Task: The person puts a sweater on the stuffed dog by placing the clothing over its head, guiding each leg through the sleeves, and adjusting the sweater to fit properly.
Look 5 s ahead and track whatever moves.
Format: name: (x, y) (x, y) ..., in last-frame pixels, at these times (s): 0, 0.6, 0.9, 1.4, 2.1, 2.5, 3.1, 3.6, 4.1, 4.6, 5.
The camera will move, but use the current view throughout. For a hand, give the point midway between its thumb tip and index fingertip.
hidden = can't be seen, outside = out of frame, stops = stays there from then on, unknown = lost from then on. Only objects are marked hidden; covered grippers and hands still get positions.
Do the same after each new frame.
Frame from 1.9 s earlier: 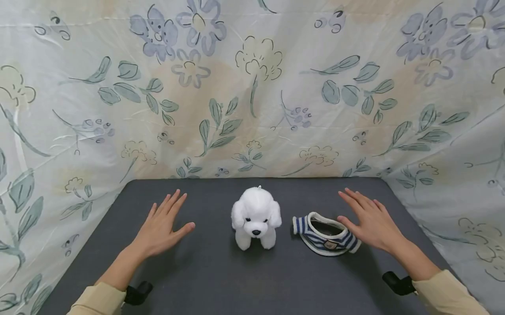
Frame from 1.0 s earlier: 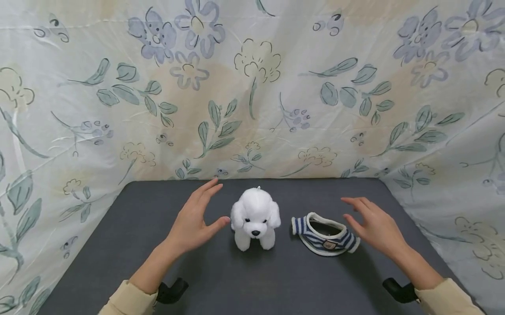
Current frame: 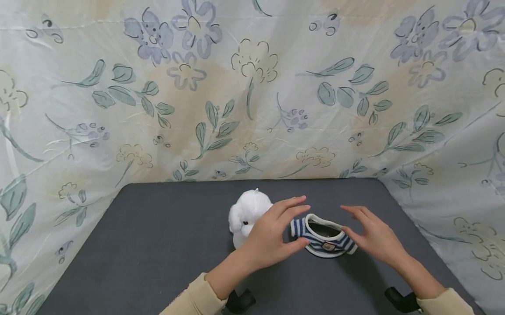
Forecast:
blue and white striped sweater: (324, 240) (324, 240) (324, 240) (325, 239) (326, 242) (329, 244) (333, 242) (326, 233) (308, 217) (282, 207) (261, 200)
left hand: (311, 225) (324, 233) (318, 229) (309, 226) (310, 231) (313, 235) (319, 241) (311, 232) (291, 215) (262, 202) (242, 193)
right hand: (346, 220) (344, 229) (344, 231) (344, 235) (347, 238) (349, 236) (353, 230) (346, 221) (332, 203) (311, 190) (289, 185)

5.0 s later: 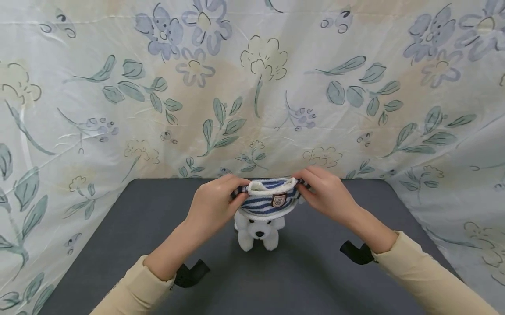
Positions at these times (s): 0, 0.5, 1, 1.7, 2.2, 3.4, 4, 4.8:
blue and white striped sweater: (268, 199) (258, 197) (259, 197) (258, 196) (258, 196) (257, 207) (257, 221) (257, 235)
left hand: (249, 191) (237, 185) (236, 187) (240, 194) (248, 216) (246, 226) (245, 237) (245, 244)
right hand: (297, 184) (284, 182) (283, 184) (282, 196) (278, 213) (278, 224) (278, 238) (276, 245)

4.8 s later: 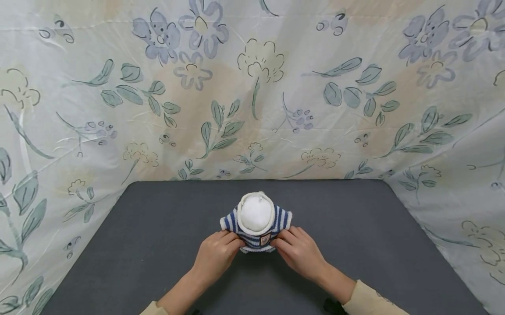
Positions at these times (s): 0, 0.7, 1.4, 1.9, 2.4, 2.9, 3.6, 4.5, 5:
left hand: (243, 245) (245, 246) (251, 217) (251, 210) (249, 212) (249, 212) (248, 214) (251, 214) (252, 212)
right hand: (274, 246) (275, 241) (272, 212) (267, 209) (268, 209) (269, 211) (269, 217) stops

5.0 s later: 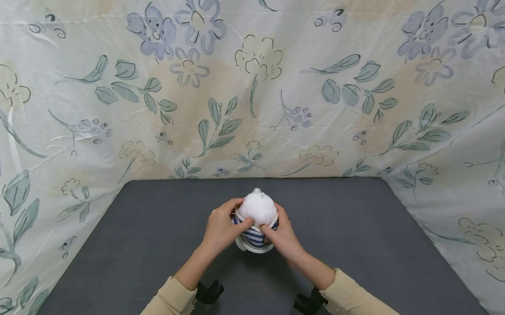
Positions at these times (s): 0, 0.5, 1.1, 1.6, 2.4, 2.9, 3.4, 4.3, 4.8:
right hand: (267, 215) (266, 220) (267, 223) (267, 224) (265, 227) (268, 221) (268, 223) (269, 221) (273, 218)

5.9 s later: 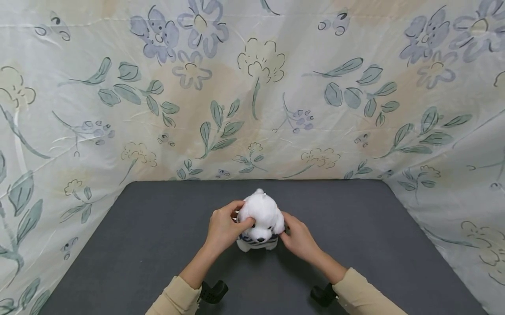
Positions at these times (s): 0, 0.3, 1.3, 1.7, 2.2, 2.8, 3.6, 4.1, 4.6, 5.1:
left hand: (252, 212) (252, 212) (252, 213) (251, 216) (241, 227) (237, 223) (237, 221) (243, 221) (247, 222) (248, 220)
right hand: (278, 223) (278, 221) (263, 211) (264, 213) (264, 213) (265, 214) (274, 217) (273, 223) (270, 222) (270, 219)

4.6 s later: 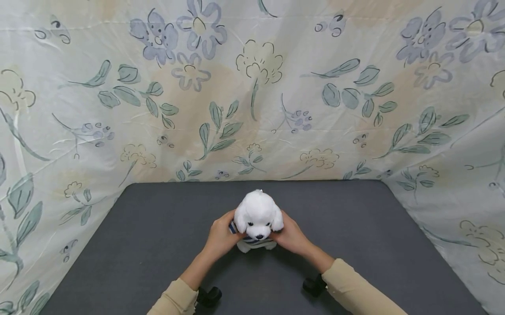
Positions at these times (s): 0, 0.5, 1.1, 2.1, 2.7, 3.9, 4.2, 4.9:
white stuffed dog: (257, 222) (257, 223) (257, 224) (269, 239) (267, 235) (263, 236) stops
blue and white striped sweater: (256, 242) (256, 242) (257, 236) (266, 224) (266, 215) (263, 214) (270, 217) (271, 217)
left hand: (246, 223) (247, 220) (247, 223) (256, 224) (251, 215) (255, 217) (263, 225) (265, 226)
right hand: (270, 222) (269, 219) (268, 217) (284, 222) (282, 221) (280, 223) (278, 222) (283, 212)

